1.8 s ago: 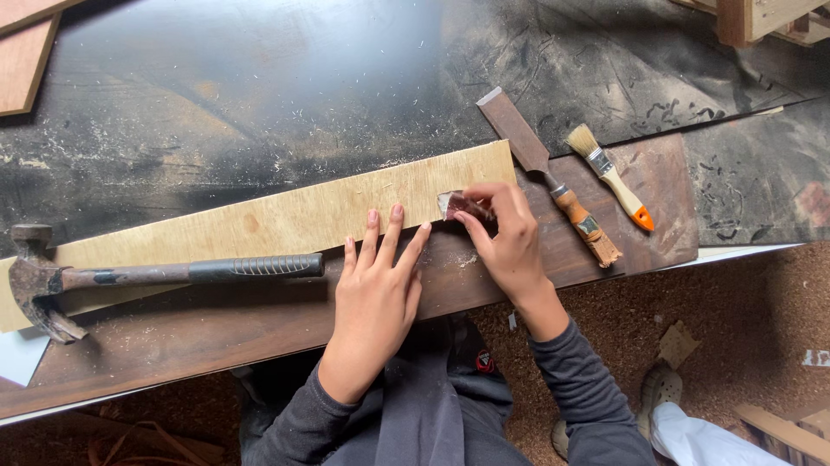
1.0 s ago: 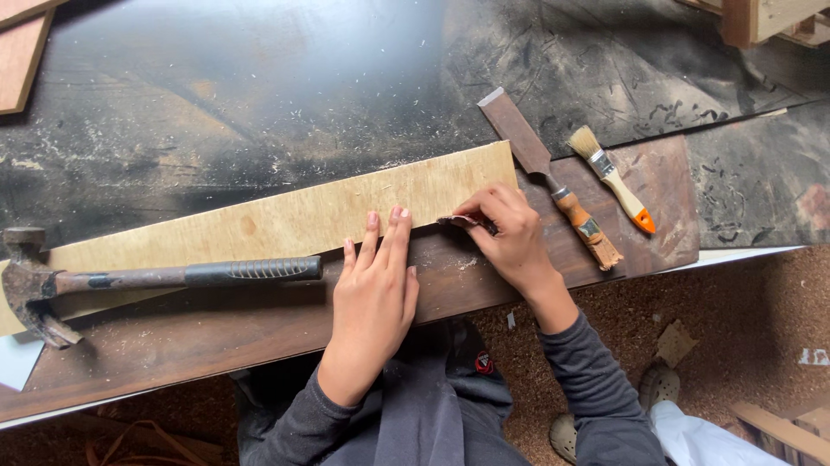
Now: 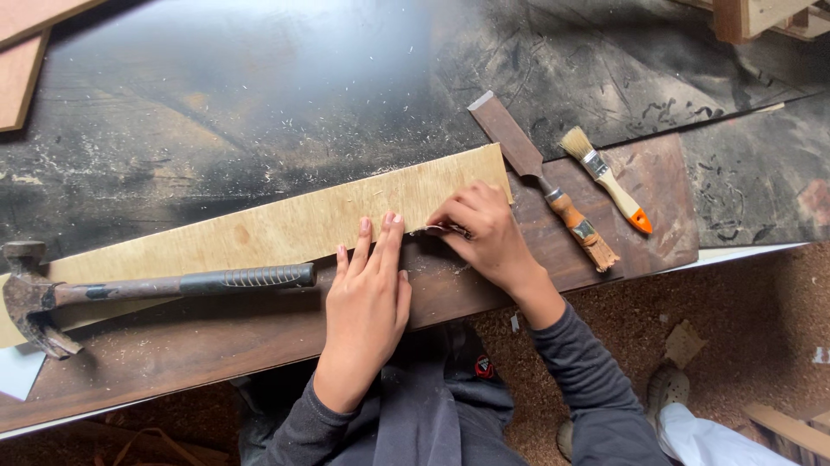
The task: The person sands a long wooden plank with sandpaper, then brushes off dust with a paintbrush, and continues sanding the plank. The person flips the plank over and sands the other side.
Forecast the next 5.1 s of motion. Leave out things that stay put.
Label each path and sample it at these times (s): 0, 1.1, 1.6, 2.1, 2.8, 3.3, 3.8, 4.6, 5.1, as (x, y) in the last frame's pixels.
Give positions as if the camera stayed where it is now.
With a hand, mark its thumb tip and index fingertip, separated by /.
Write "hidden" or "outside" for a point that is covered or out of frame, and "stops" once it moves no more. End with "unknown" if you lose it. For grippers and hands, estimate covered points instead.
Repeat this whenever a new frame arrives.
small folded piece of reddish-brown sandpaper: (432, 229) (449, 224) (468, 217) (485, 216) (477, 215) (471, 221) (489, 215) (507, 202) (469, 205)
left hand: (400, 274)/(394, 216) (398, 273)/(393, 215) (397, 272)/(391, 215) (397, 273)/(397, 218) (462, 276)/(442, 220) (456, 278)/(445, 222) (456, 278)/(445, 222) (454, 275)/(444, 222) (460, 289)/(445, 228)
right hand: (439, 231)/(440, 221) (451, 228)/(452, 219) (467, 219)/(471, 212) (482, 216)/(489, 211) (482, 218)/(488, 211) (478, 223)/(484, 215) (493, 218)/(498, 210) (508, 208)/(518, 201) (463, 210)/(477, 193)

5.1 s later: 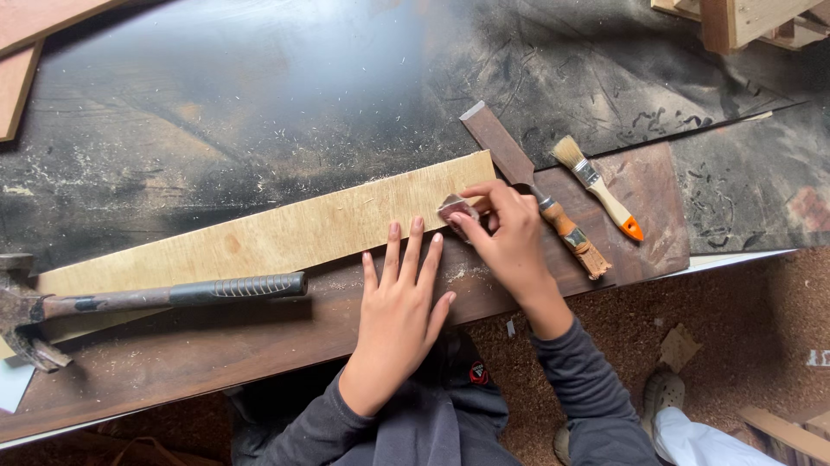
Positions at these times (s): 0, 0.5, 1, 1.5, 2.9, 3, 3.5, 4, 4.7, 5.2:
small folded piece of reddish-brown sandpaper: (458, 211) (448, 211) (416, 186) (408, 193) (379, 190) (383, 183) (370, 208) (366, 199) (350, 225) (345, 234)
left hand: (449, 296)/(434, 234) (406, 315)/(363, 257) (396, 304)/(343, 248) (395, 305)/(346, 249) (392, 307)/(347, 249) (390, 307)/(347, 249) (384, 300)/(345, 255) (379, 298)/(345, 255) (341, 283)/(325, 250) (339, 281)/(326, 250)
right hand: (452, 216)/(466, 199) (447, 229)/(452, 212) (424, 205)/(425, 191) (418, 211)/(416, 197) (389, 205)/(386, 194) (394, 197)/(392, 186) (385, 226)/(379, 214) (377, 214)/(374, 204) (364, 242)/(356, 230) (357, 248)/(352, 238)

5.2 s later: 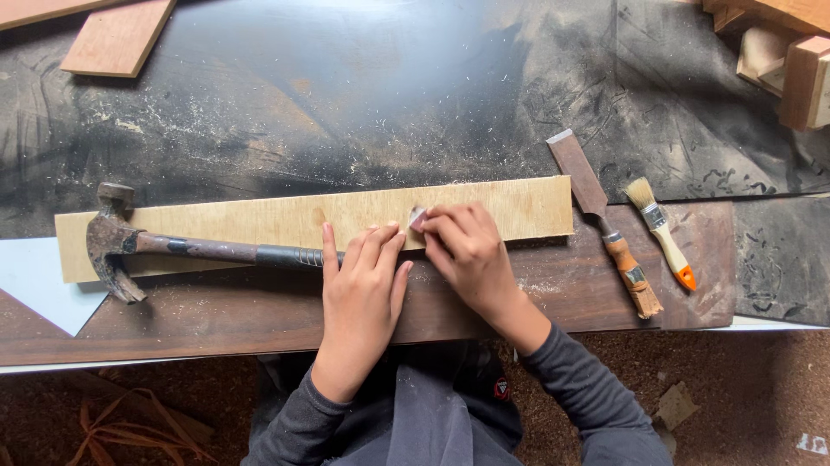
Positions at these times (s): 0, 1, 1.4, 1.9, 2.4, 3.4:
small folded piece of reddish-brown sandpaper: (420, 220) (453, 213) (544, 178) (582, 221) (623, 235) (629, 247)
left hand: (407, 263)/(401, 232) (420, 268)/(402, 227) (426, 270)/(404, 227) (547, 304)/(557, 244) (601, 314)/(632, 248) (591, 307)/(627, 251)
right hand: (428, 236)/(427, 225) (461, 227)/(461, 215) (549, 197)/(550, 187) (583, 241)/(585, 227) (625, 250)/(630, 237) (645, 251)/(663, 243)

